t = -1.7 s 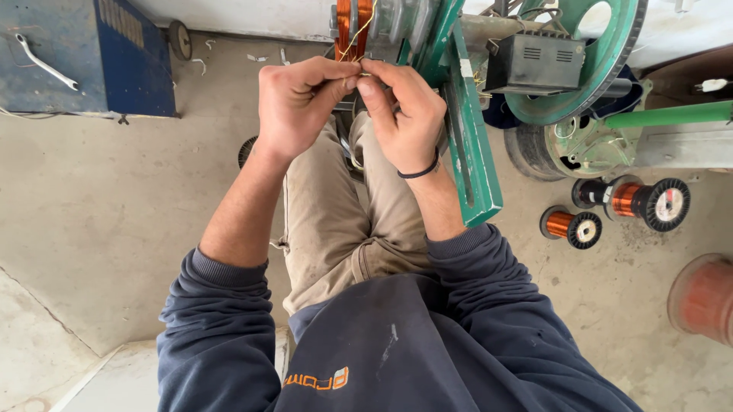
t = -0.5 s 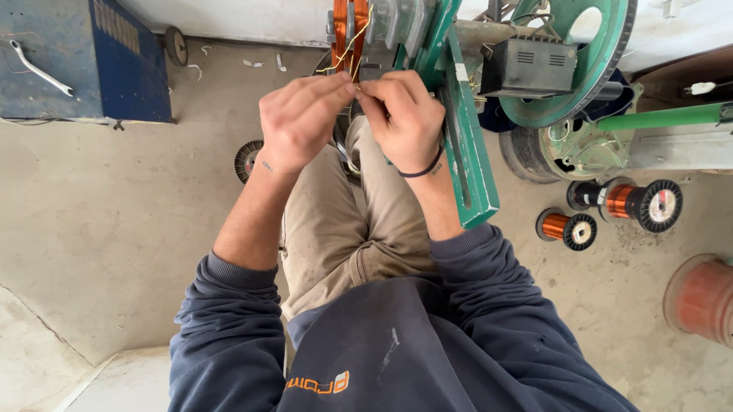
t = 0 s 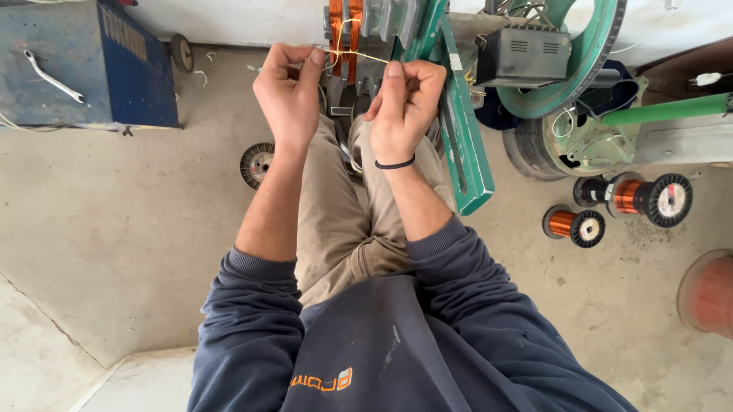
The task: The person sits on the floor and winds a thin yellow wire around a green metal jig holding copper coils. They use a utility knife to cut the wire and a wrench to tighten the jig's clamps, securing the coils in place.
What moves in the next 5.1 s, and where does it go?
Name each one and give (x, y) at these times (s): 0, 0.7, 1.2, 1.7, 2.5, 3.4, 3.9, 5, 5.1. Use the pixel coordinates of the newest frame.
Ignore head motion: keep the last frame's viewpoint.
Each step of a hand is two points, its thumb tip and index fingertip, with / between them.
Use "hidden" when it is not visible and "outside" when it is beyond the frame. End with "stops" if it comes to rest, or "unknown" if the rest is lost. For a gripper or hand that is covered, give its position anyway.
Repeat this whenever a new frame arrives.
green metal winding jig with copper coils: (419, 51) (419, 51) (419, 51) (419, 51) (419, 51) (419, 51) (417, 62) (378, 57) (379, 57)
thin yellow tie wire: (349, 53) (358, 60) (344, 69) (335, 67) (331, 69) (335, 56) hidden hidden hidden
left hand: (319, 54)/(314, 59) (351, 70)/(337, 63) (339, 85)/(341, 79) (328, 78)/(324, 74) (322, 96)/(326, 90) (315, 94)/(324, 79) (339, 53)/(335, 20) (306, 116)/(318, 120) (305, 119)/(317, 124)
right hand: (393, 69)/(402, 74) (384, 85)/(394, 86) (348, 99)/(357, 88) (343, 77)/(347, 71) (339, 83)/(336, 72) (361, 44)/(367, 38) (425, 175)/(428, 162) (534, 103)/(525, 107) (530, 79)/(531, 74)

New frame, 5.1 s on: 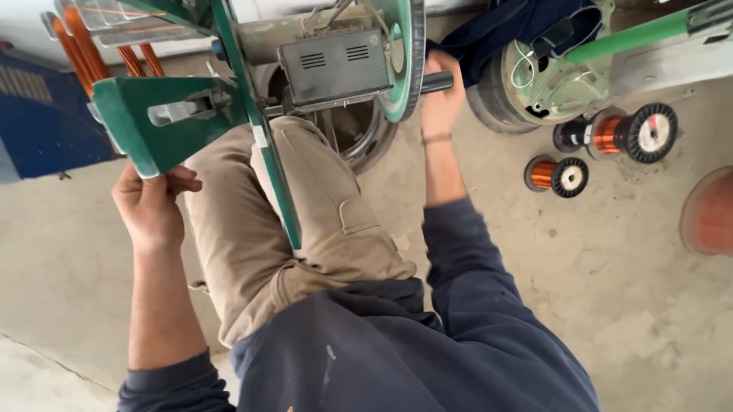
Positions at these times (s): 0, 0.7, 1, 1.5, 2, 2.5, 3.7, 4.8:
green metal winding jig with copper coils: (206, 80) (250, 97) (250, 97) (250, 97) (250, 97) (250, 97) (250, 97) (205, 88)
thin yellow tie wire: hidden (174, 119) (151, 118) (161, 130) (152, 132) (145, 136) hidden hidden
red and black cutting pliers: hidden (548, 5) (385, 156) (239, 139) (229, 128) (217, 147) (363, 183) (374, 211)
left hand: (151, 156)/(172, 158) (167, 145)/(195, 150) (151, 149)/(179, 152) (158, 157)/(181, 160) (147, 160)/(176, 156) (134, 160)/(163, 163) (307, 134)/(303, 132) (236, 149)/(225, 137)
right hand: (427, 66)/(429, 60) (521, 19)/outside (387, 169)/(377, 156) (262, 171)/(239, 151) (240, 160)/(215, 135) (237, 172)/(199, 148) (374, 204)/(375, 190) (380, 228)/(383, 211)

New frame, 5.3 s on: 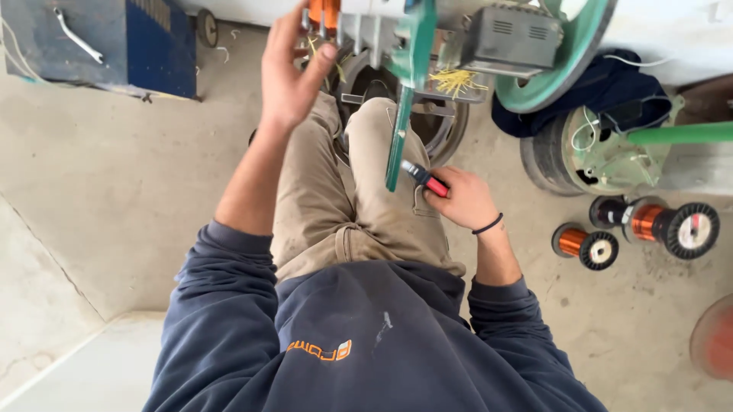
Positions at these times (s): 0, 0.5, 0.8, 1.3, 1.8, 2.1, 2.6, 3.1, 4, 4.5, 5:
green metal winding jig with copper coils: (407, 51) (412, 40) (413, 34) (424, 32) stops
thin yellow tie wire: (321, 51) (321, 51) (340, 35) (331, 30) (321, 21) (319, 23) (312, 23) (311, 24) hidden hidden hidden
red and black cutting pliers: (424, 177) (434, 166) (399, 151) (379, 120) (350, 72) (349, 70) (341, 64) (339, 65) (469, 152) (576, 111) hidden
left hand: (330, 46)/(303, 2) (296, 68)/(281, 35) (358, 50)/(330, 18) (328, 39)/(330, 46) (313, 37)/(331, 51) (313, 39)/(331, 50) (301, 36)/(318, 53) (299, 40)/(317, 57) (447, 113)/(447, 109) (470, 98)/(480, 80) (410, 90)/(403, 52)
right hand: (428, 193)/(431, 177) (424, 174)/(435, 168) (405, 168)/(410, 158) (383, 138)/(383, 119) (350, 107)/(340, 83) (347, 104)/(340, 84) (344, 102)/(332, 75) (343, 104)/(326, 71) (472, 176)/(460, 159) (562, 115)/(565, 104) (598, 17)/(600, 10)

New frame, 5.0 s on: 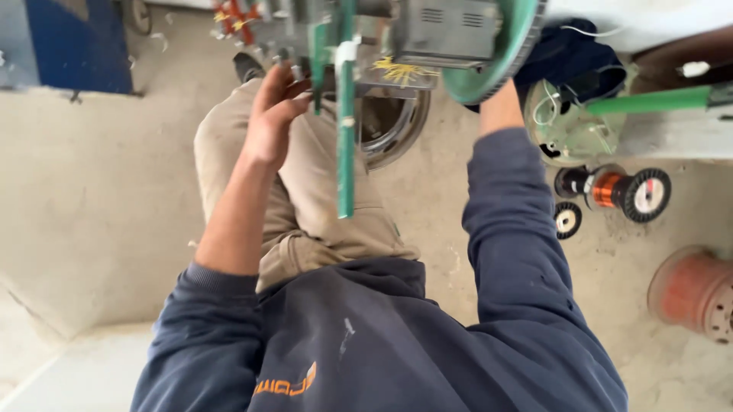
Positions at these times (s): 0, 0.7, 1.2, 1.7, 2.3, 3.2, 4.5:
green metal winding jig with copper coils: (326, 51) (329, 58) (340, 38) (273, 49) (221, 37) (242, 54) (274, 64)
left hand: (300, 104)/(290, 61) (315, 157)/(313, 144) (284, 106)/(289, 95) (238, 135)/(233, 115) (163, 64)/(164, 52) (156, 29)/(146, 2) (188, 44)/(156, 14)
right hand: (508, 5)/outside (349, 105)/(344, 112) (320, 160)/(322, 156) (233, 236)/(226, 226) (51, 113)/(36, 83) (124, 13)/outside (189, 34)/(179, 26)

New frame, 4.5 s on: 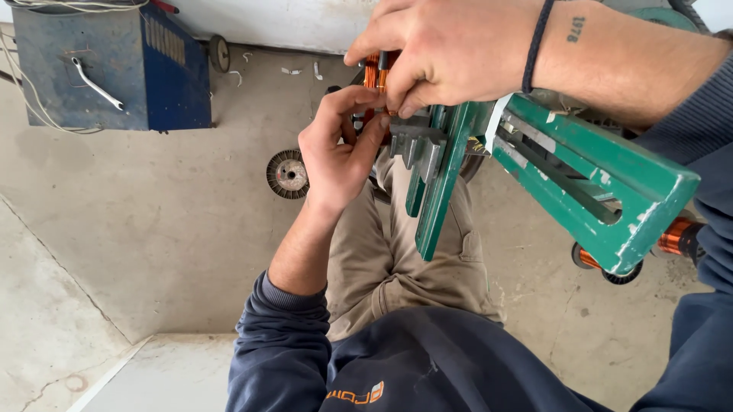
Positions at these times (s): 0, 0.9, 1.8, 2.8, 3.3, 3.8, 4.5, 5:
green metal winding jig with copper coils: (458, 132) (469, 118) (434, 116) (465, 118) (468, 134) (471, 135) (453, 132) (442, 128)
left hand: (382, 114)/(367, 92) (386, 96)/(390, 90) (344, 97)/(366, 101) (344, 224)/(351, 220) (339, 139)/(347, 149) (275, 124)/(276, 122) (328, 110)/(324, 110) (343, 126)/(348, 122)
right hand: (405, 112)/(395, 105) (650, 95)/(632, 88) (447, 147)/(446, 142) (438, 192)/(436, 151) (439, 195)/(435, 156) (441, 200)/(435, 161) (440, 181)/(418, 170) (425, 196)/(415, 158)

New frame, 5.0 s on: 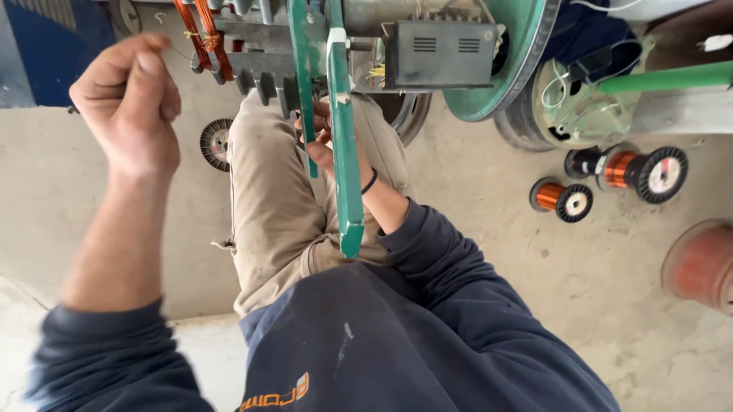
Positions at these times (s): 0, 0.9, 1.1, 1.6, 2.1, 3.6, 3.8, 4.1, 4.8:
green metal winding jig with copper coils: (309, 63) (301, 56) (299, 57) (263, 59) (279, 73) (44, 104) stops
silver wrench: outside outside outside outside outside hidden hidden (80, 210) (295, 268)
left hand: (150, 57)/(162, 52) (195, 71)/(189, 76) (199, 70)/(193, 77) (188, 72)/(172, 47) (153, 93)/(159, 77) unknown
right hand: (309, 148)/(304, 106) (308, 145)/(298, 109) (304, 146)/(295, 109) (295, 142)/(292, 100) (294, 135)/(284, 112) (263, 289)/(266, 273) (263, 274)/(265, 259) (277, 279)/(274, 265) (282, 289)/(288, 268)

